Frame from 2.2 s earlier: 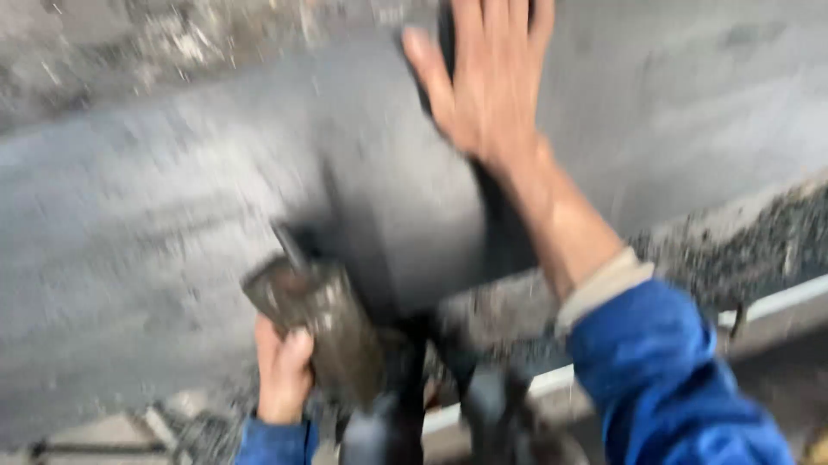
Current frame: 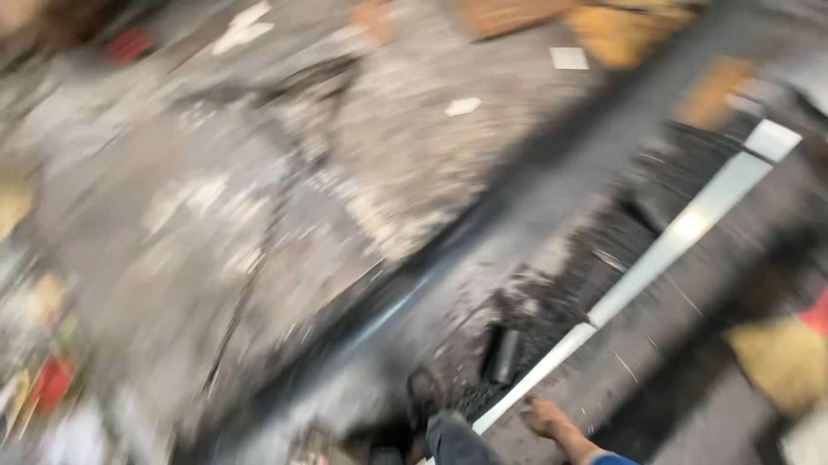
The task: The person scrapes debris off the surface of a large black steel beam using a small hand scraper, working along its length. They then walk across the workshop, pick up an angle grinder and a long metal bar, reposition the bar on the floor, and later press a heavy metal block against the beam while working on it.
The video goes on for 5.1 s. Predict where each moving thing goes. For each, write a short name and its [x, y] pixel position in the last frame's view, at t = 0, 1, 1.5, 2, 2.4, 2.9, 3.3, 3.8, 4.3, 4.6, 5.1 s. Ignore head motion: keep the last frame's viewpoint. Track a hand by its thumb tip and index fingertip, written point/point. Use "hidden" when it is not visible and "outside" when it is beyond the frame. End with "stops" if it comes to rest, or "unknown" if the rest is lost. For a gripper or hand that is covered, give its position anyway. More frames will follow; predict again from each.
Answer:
right hand: [516, 416]/[521, 405] [421, 324]/[421, 311] [420, 303]/[424, 294] [349, 380]/[361, 373] outside outside outside outside outside outside outside

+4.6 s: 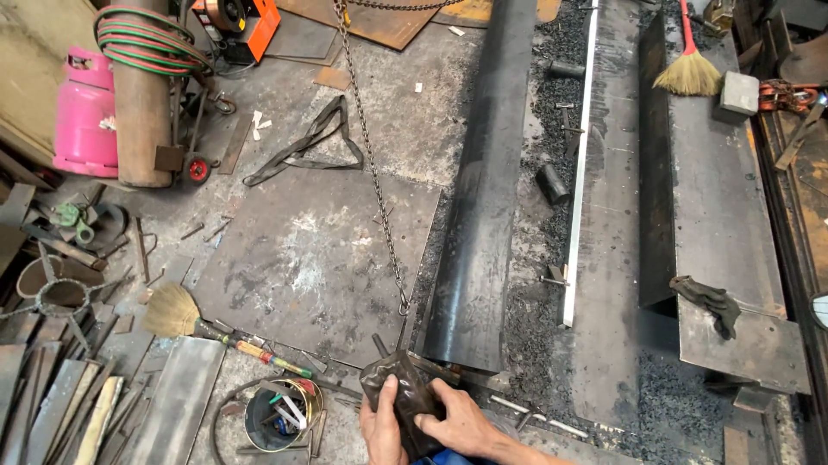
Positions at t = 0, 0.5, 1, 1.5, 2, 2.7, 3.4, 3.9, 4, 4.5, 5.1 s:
plastic-wrapped remote control with antenna: [405, 403] [415, 408] [421, 419] [425, 425] [421, 419] [418, 424] [422, 423] [424, 420] [424, 419] [437, 407] [434, 411]
left hand: [388, 381]/[390, 370] [399, 382]/[403, 373] [406, 393]/[410, 386] [411, 399]/[415, 392] [408, 392]/[412, 385] [407, 395]/[413, 392] [412, 397]/[417, 392] [414, 394]/[421, 392] [416, 392]/[422, 389] [432, 377]/[432, 370] [428, 382]/[430, 376]
right hand: [418, 420]/[427, 402] [428, 425]/[438, 408] [435, 439]/[446, 424] [439, 446]/[449, 431] [435, 439]/[448, 427] [433, 442]/[448, 434] [436, 441]/[448, 430] [438, 439]/[451, 431] [440, 437]/[451, 429] [450, 424]/[458, 410] [448, 428]/[456, 415]

